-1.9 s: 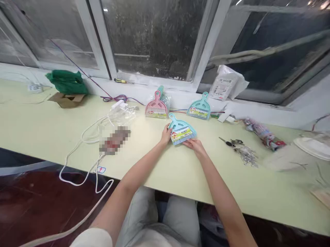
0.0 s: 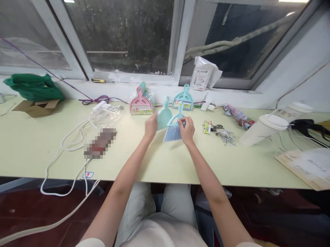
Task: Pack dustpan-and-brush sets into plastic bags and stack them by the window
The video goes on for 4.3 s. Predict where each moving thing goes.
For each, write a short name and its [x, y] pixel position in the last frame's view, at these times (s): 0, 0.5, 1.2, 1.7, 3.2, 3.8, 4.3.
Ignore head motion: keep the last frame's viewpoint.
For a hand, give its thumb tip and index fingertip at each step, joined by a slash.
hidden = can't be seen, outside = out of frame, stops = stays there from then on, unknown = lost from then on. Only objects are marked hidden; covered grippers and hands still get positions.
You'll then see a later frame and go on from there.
light blue dustpan: [164, 117] [148, 130] [173, 134] [170, 132] [158, 123] [162, 122] [162, 122]
small blue hand brush: [176, 125] [187, 134] [173, 134] [170, 132] [157, 122] [161, 122] [161, 121]
yellow printed label card: [207, 128] [207, 128] [207, 128] [207, 128] [178, 128] [164, 125] [166, 126]
left hand: [155, 119]/[159, 113] [140, 126]/[136, 121] [158, 132]/[161, 129] [160, 129]/[162, 133] [155, 123]/[153, 122] [159, 122]/[159, 122] [164, 129]/[161, 122]
right hand: [180, 120]/[180, 121] [183, 128]/[188, 127] [168, 129]/[169, 128] [163, 129]/[164, 128] [178, 127]/[180, 123] [164, 127]/[164, 120] [167, 126]/[172, 121]

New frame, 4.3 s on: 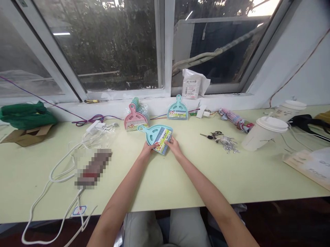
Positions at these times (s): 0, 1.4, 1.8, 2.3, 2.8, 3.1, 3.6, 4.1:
light blue dustpan: [158, 137] [164, 136] [161, 146] [158, 145] [161, 136] [164, 134] [169, 130] [167, 130]
small blue hand brush: [157, 136] [163, 135] [160, 145] [157, 144] [160, 136] [162, 133] [168, 129] [166, 129]
yellow printed label card: [162, 140] [168, 137] [166, 145] [163, 144] [164, 140] [168, 137] [174, 133] [170, 136]
clear plastic bag: [102, 134] [137, 146] [133, 140] [136, 135] [143, 128] [141, 128] [154, 128] [167, 132]
left hand: [161, 144]/[157, 137] [124, 157]/[126, 156] [134, 150]/[135, 152] [133, 144]/[137, 143] [148, 134]/[150, 133] [149, 133]/[152, 133] [151, 125]/[146, 124] [165, 137]/[160, 132]
right hand: [164, 140]/[168, 134] [170, 140]/[172, 137] [170, 146]/[169, 142] [165, 146]/[166, 142] [165, 141]/[167, 137] [169, 139]/[172, 136] [173, 137]/[176, 134] [170, 138]/[174, 133]

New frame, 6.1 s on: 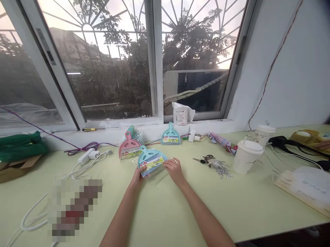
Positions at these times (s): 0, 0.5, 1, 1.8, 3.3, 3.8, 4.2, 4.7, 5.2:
light blue dustpan: [151, 161] [155, 166] [159, 164] [161, 166] [159, 162] [159, 162] [159, 160] [143, 160] [128, 148]
small blue hand brush: [151, 159] [155, 164] [159, 163] [161, 165] [159, 162] [159, 162] [159, 159] [143, 159] [128, 148]
yellow printed label card: [152, 165] [156, 169] [160, 169] [162, 170] [160, 169] [160, 170] [160, 169] [144, 167] [130, 155]
clear plastic bag: [152, 165] [156, 167] [159, 166] [161, 168] [159, 164] [159, 164] [159, 161] [143, 161] [128, 149]
left hand: [148, 167]/[146, 162] [152, 168]/[152, 165] [154, 172]/[152, 165] [157, 175]/[154, 165] [154, 173]/[150, 162] [154, 173]/[151, 162] [152, 170]/[150, 164] [136, 168]/[136, 165] [124, 156]/[116, 150]
right hand: [165, 166]/[162, 167] [167, 164]/[167, 166] [170, 161]/[172, 164] [169, 166]/[171, 161] [169, 171]/[172, 155] [170, 168]/[170, 163] [171, 166]/[170, 163] [157, 165]/[156, 162] [140, 154]/[142, 144]

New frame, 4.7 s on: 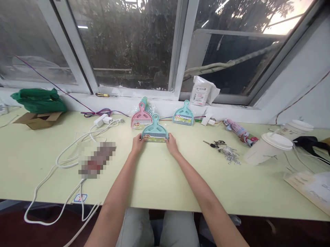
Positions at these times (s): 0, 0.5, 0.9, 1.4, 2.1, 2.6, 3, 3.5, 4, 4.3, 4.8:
light blue dustpan: [155, 132] [141, 120] [140, 118] [140, 118] [140, 120] [140, 120] [142, 116] [141, 118] stops
small blue hand brush: [155, 131] [141, 119] [140, 117] [140, 118] [140, 120] [140, 120] [142, 115] [141, 117] stops
yellow printed label card: [155, 139] [141, 126] [141, 125] [141, 126] [140, 128] [141, 128] [144, 125] [145, 126] [140, 126] stops
clear plastic bag: [155, 133] [141, 121] [140, 119] [140, 119] [140, 122] [141, 122] [142, 117] [142, 119] stops
light blue dustpan: [184, 115] [184, 115] [184, 115] [184, 115] [184, 115] [183, 116] [186, 131] [181, 134] [170, 140] [164, 144] [169, 137]
small blue hand brush: [184, 114] [184, 114] [184, 114] [184, 114] [184, 114] [183, 115] [187, 130] [182, 133] [170, 139] [164, 143] [168, 137]
yellow printed label card: [183, 119] [183, 119] [183, 119] [183, 119] [183, 119] [181, 120] [184, 134] [179, 138] [170, 146] [166, 150] [173, 145]
clear plastic bag: [184, 116] [184, 116] [184, 116] [184, 116] [184, 116] [182, 117] [186, 131] [181, 134] [169, 142] [164, 147] [169, 140]
left hand: [147, 138]/[146, 135] [135, 126]/[128, 119] [135, 125]/[131, 119] [133, 120]/[128, 116] [133, 121]/[127, 118] [138, 122]/[132, 117] [142, 123]/[137, 116] [143, 126]/[144, 124] [161, 141]/[162, 133] [163, 142]/[161, 137] [167, 144]/[159, 132]
right hand: [166, 139]/[165, 136] [151, 127]/[153, 117] [150, 125]/[153, 116] [150, 123]/[152, 115] [165, 117]/[171, 112] [187, 120]/[190, 120] [190, 138]/[193, 136] [186, 142]/[189, 138] [180, 145]/[179, 141] [173, 151]/[171, 145] [179, 144]/[181, 142]

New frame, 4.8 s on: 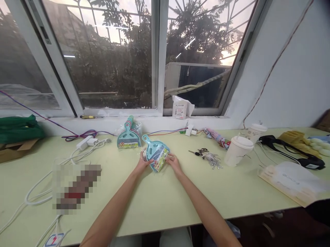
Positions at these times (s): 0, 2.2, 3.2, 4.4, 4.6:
light blue dustpan: [156, 152] hidden [148, 159] stops
small blue hand brush: [155, 152] hidden hidden [182, 166] [179, 164]
yellow printed label card: [160, 159] [189, 146] [194, 142] stops
clear plastic bag: [157, 155] [76, 165] stops
right hand: [166, 157]/[168, 156] [183, 144]/[181, 151] unknown

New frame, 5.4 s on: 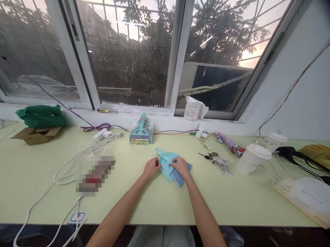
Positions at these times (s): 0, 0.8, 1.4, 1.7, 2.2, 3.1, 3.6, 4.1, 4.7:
light blue dustpan: [170, 165] [174, 167] [167, 156] [159, 155] [156, 153] [160, 153] [158, 153] [164, 156] [166, 153]
small blue hand brush: [173, 171] [173, 168] [164, 157] [159, 156] [156, 153] [159, 153] [157, 153] [163, 155] [166, 152]
yellow printed label card: [205, 145] [205, 145] [205, 145] [205, 145] [195, 142] [167, 152] [163, 155] [168, 159] [170, 156]
left hand: [160, 166]/[159, 166] [162, 162]/[165, 164] [159, 153]/[157, 147] [156, 154]/[154, 150] [153, 151]/[151, 148] [160, 155]/[155, 149] [160, 159]/[154, 149] unknown
right hand: [172, 163]/[172, 162] [166, 162]/[166, 162] [162, 150]/[162, 150] [178, 143]/[177, 140] [193, 145]/[191, 143] [169, 165]/[159, 162] [162, 165]/[159, 164] [167, 160]/[169, 157] [171, 159]/[172, 156]

